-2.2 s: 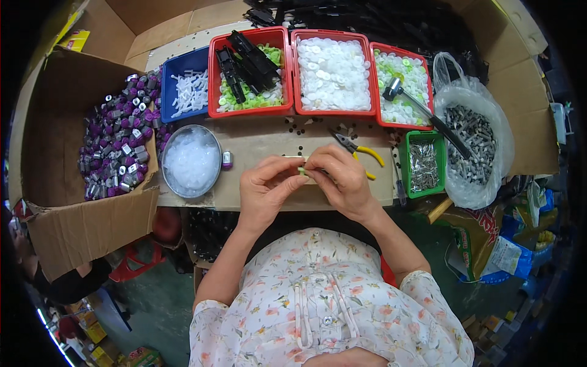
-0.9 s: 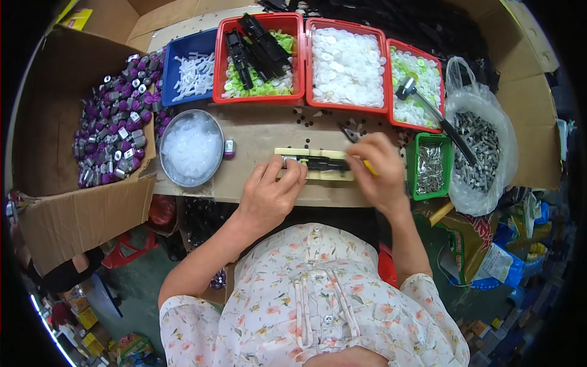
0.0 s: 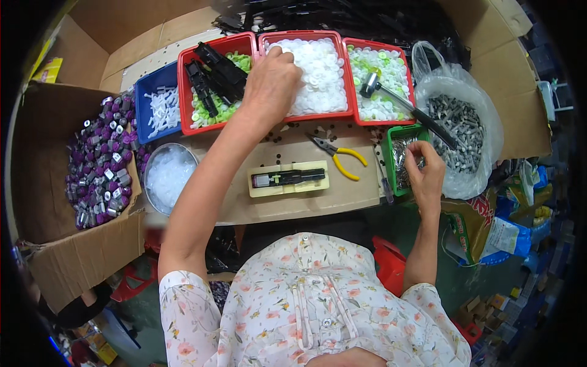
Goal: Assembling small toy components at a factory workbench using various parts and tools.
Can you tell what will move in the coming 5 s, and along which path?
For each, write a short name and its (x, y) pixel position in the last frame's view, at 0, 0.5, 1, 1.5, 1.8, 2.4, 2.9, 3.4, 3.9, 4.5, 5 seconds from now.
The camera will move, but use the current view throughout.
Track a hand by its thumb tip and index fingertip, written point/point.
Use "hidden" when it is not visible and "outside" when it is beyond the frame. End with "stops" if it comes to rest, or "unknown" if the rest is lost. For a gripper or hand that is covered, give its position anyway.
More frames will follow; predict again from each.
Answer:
white plastic gear: hidden (306, 116) (302, 143) (301, 156) (293, 167) (285, 179) hidden hidden hidden hidden hidden
thin metal axle pin: hidden (328, 126) (305, 146) (301, 160) (295, 161) hidden hidden hidden hidden hidden hidden
left hand: (297, 82)/(295, 80) (301, 115)/(307, 117) (295, 142)/(306, 141) (290, 152)/(298, 161) (292, 174)/(293, 162) (273, 187)/(270, 168) (277, 198)/(276, 187) (277, 201)/(280, 186) (275, 202)/(279, 184) (279, 201)/(285, 187) (344, 144)/(349, 137)
right hand: (408, 151)/(411, 148) (341, 133)/(343, 128) (313, 145)/(312, 139) (313, 164)/(308, 158) (306, 169)/(306, 163) (294, 179)/(292, 174) (292, 181)/(291, 176) (292, 183)/(289, 179) (291, 185)/(290, 180) (341, 163)/(335, 155) (409, 152)/(412, 150)

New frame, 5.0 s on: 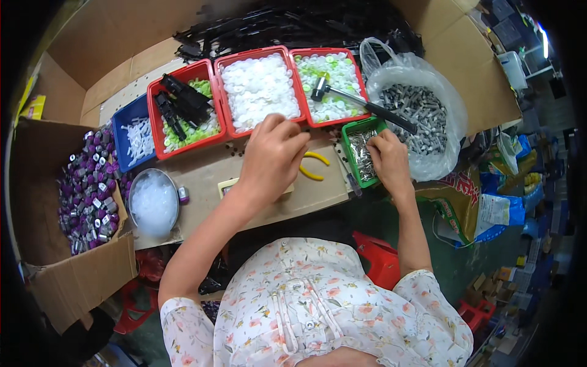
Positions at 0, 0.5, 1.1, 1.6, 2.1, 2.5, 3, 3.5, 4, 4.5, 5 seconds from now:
small white plastic gear: hidden hidden (314, 143) (309, 153) (304, 158) (292, 168) (276, 175) (265, 183) (257, 186) stops
thin metal axle pin: hidden hidden (319, 145) (311, 151) (306, 156) (290, 164) (277, 170) hidden hidden hidden hidden
left hand: (301, 148)/(304, 140) (325, 110)/(328, 109) (308, 140)/(312, 139) (304, 148)/(306, 149) (298, 156)/(302, 157) (281, 169)/(290, 169) (274, 185)/(273, 175) (261, 197)/(253, 174) (252, 204)/(245, 189) (259, 204)/(258, 192) (257, 204)/(257, 193)
right hand: (371, 145)/(374, 143) (372, 143)/(374, 140) (325, 142)/(326, 137) (320, 151)/(321, 147) (315, 158)/(314, 152) (295, 164)/(293, 157) (283, 180)/(283, 174) (274, 189)/(271, 182) (267, 186)/(265, 181) (267, 187)/(265, 181) (266, 189)/(259, 182)

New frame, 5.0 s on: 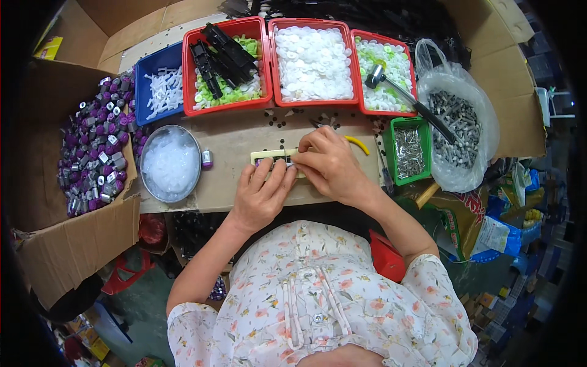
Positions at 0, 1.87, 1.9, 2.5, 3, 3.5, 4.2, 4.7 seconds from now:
left hand: (286, 181)/(290, 169) (280, 181)/(290, 167) (280, 181)/(290, 167) (278, 184)/(285, 172) (277, 184)/(284, 172) (276, 186)/(283, 173) (230, 175)/(232, 159) (156, 105)/(153, 95)
right hand: (302, 167)/(296, 158) (305, 165)/(302, 156) (303, 165)/(300, 157) (296, 167)/(294, 161) (301, 169)/(293, 156) (308, 167)/(302, 152) (453, 112)/(462, 108) (465, 110)/(468, 108)

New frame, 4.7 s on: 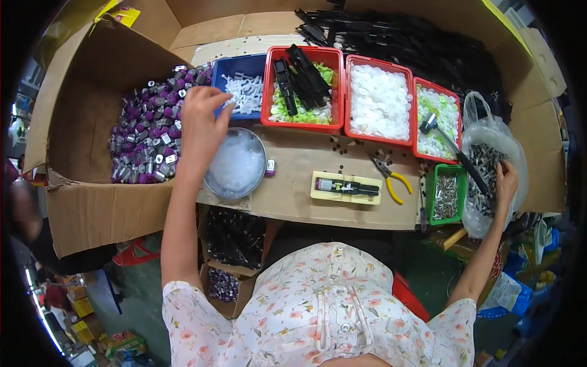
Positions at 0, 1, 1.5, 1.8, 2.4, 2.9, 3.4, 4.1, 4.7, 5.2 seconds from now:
gray plastic cylinder sleeve: hidden (392, 194) (383, 190) (394, 184) (396, 183) (380, 186) (362, 197) (360, 198) (359, 202) (365, 198)
white plastic piston rod: hidden hidden (242, 73) (216, 139) (234, 162) (340, 185) (345, 187) (350, 193) (347, 200) (351, 197)
left hand: (230, 106)/(229, 96) (241, 83)/(239, 78) (236, 77)/(235, 74) (212, 144)/(213, 138) (226, 166)/(226, 156) (323, 186)/(322, 172) (328, 189)/(328, 177) (337, 198)/(341, 187) (340, 198)/(340, 188) (344, 203)/(349, 188)
right hand: (500, 162)/(503, 160) (398, 198)/(399, 193) (388, 194)/(388, 187) (397, 190)/(397, 180) (398, 187)/(398, 179) (372, 193)/(369, 185) (364, 206)/(367, 200) (369, 207)/(368, 198) (369, 210)/(368, 198) (374, 209)/(374, 196)

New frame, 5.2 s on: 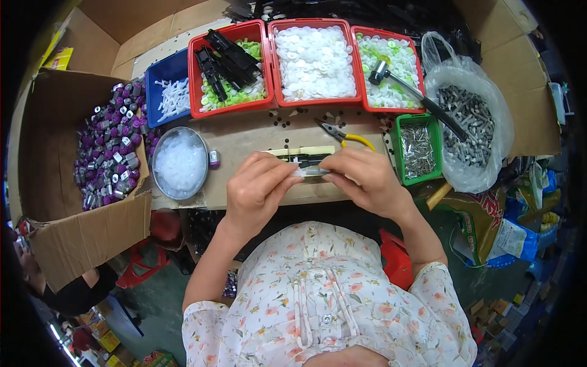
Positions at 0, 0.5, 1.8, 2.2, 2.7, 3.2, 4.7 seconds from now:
gray plastic cylinder sleeve: (314, 171) (311, 160) (314, 161) (315, 160) (320, 160) (320, 160) hidden
black plastic gearbox cover: hidden hidden hidden hidden hidden (404, 16) (288, 162)
left hand: (295, 180)/(294, 163) (284, 168)/(285, 152) (298, 166)/(301, 158) (298, 167)/(300, 158) (293, 169)/(294, 155) (279, 164)/(281, 152) (239, 165)/(233, 150)
right hand: (330, 179)/(326, 166) (340, 171)/(329, 159) (328, 173)/(328, 166) (333, 168)/(332, 157) (396, 77)/(394, 65) (410, 26)/(407, 12) (310, 172)/(303, 155)

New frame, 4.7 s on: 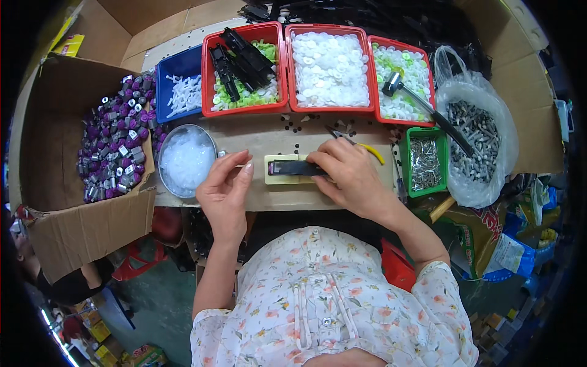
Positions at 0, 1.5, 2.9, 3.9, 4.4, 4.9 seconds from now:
black plastic gearbox cover: (297, 168) (317, 167) (314, 169) (315, 166) (314, 166) (304, 164)
small mallet with black grip: (429, 110) (431, 103) (365, 183) (392, 195) (375, 194) (379, 186)
left hand: (248, 168)/(243, 152) (300, 178)/(304, 166) (302, 174)/(304, 166) (298, 176)/(303, 166) (301, 174)/(305, 164) (309, 188)/(313, 176)
right hand: (318, 179)/(312, 162) (426, 104)/(428, 95) (358, 184)/(352, 162) (376, 191)/(378, 167) (357, 190)/(357, 167) (365, 183)/(361, 159)

